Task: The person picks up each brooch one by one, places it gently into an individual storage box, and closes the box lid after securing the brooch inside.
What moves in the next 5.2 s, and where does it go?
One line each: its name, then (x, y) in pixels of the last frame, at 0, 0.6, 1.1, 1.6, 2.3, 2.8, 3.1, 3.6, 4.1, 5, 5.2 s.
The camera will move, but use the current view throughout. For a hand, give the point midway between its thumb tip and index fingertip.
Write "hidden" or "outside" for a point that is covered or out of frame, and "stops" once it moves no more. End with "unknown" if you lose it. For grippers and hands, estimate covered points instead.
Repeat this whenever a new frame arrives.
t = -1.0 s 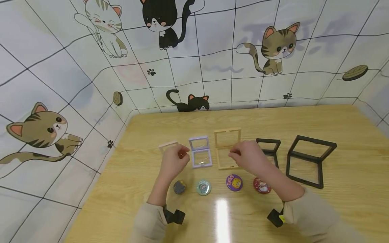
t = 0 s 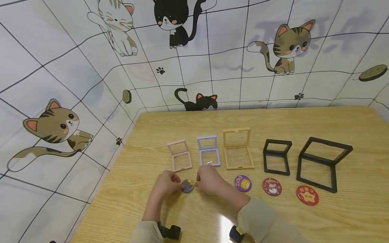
gray and yellow brooch: (187, 186) (187, 186) (186, 184) (185, 181) (183, 172) (182, 169) (182, 166) (180, 164) stops
left hand: (184, 185) (184, 188) (183, 186) (182, 182) (180, 173) (179, 169) (179, 166) (177, 164) stops
right hand: (199, 186) (195, 187) (194, 184) (193, 182) (190, 172) (189, 169) (189, 166) (187, 164) stops

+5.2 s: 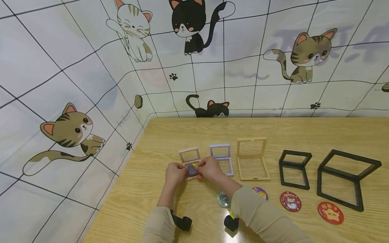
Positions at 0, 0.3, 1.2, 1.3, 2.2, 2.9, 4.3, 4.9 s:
left hand: (190, 170) (190, 171) (190, 170) (190, 170) (190, 170) (182, 163) (187, 158) (190, 165)
right hand: (199, 170) (199, 169) (200, 169) (200, 169) (200, 169) (204, 175) stops

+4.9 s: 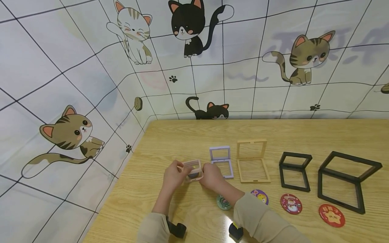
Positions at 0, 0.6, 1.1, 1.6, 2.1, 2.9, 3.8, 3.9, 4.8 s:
left hand: (190, 167) (192, 172) (192, 172) (191, 172) (191, 172) (190, 175) (218, 195) (220, 197) (222, 200)
right hand: (204, 179) (205, 180) (204, 179) (204, 179) (203, 178) (212, 183) (236, 199) (237, 202) (234, 202)

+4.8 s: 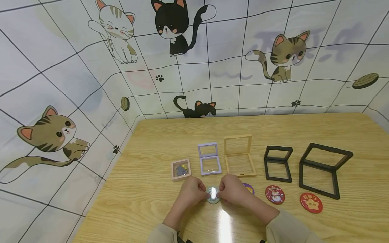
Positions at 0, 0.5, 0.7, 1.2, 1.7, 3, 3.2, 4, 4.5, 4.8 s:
round teal brooch: (213, 195) (212, 188) (212, 184) (212, 176) (211, 172) (210, 167) stops
left hand: (210, 195) (208, 188) (208, 184) (207, 176) (208, 172) (207, 166) stops
right hand: (222, 196) (221, 188) (221, 185) (219, 176) (220, 173) (218, 167) stops

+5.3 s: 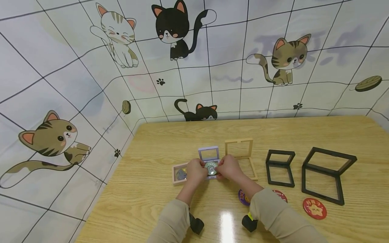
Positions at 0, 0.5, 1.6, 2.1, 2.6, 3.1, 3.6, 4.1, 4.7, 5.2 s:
left hand: (207, 169) (208, 169) (203, 151) (204, 154) (207, 165) (209, 171) stops
right hand: (219, 170) (219, 169) (222, 179) (220, 179) (221, 178) (222, 178) (221, 178) (222, 179) (224, 180) (227, 180)

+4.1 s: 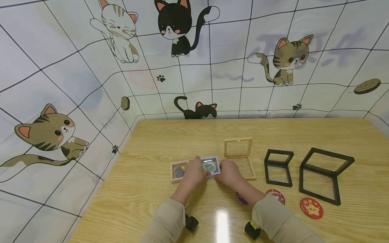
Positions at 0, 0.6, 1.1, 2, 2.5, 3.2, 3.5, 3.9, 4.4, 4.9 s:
round purple brooch: (243, 196) (243, 196) (243, 196) (243, 196) (245, 194) (244, 189) (243, 183) (242, 178) (242, 173) (241, 171)
left hand: (207, 168) (207, 168) (207, 170) (240, 203) (241, 202) (240, 191) (239, 185) (239, 179) (238, 174) (238, 172)
right hand: (220, 177) (223, 178) (226, 179) (252, 191) (253, 193) (253, 189) (252, 185) (251, 179) (250, 174) (250, 173)

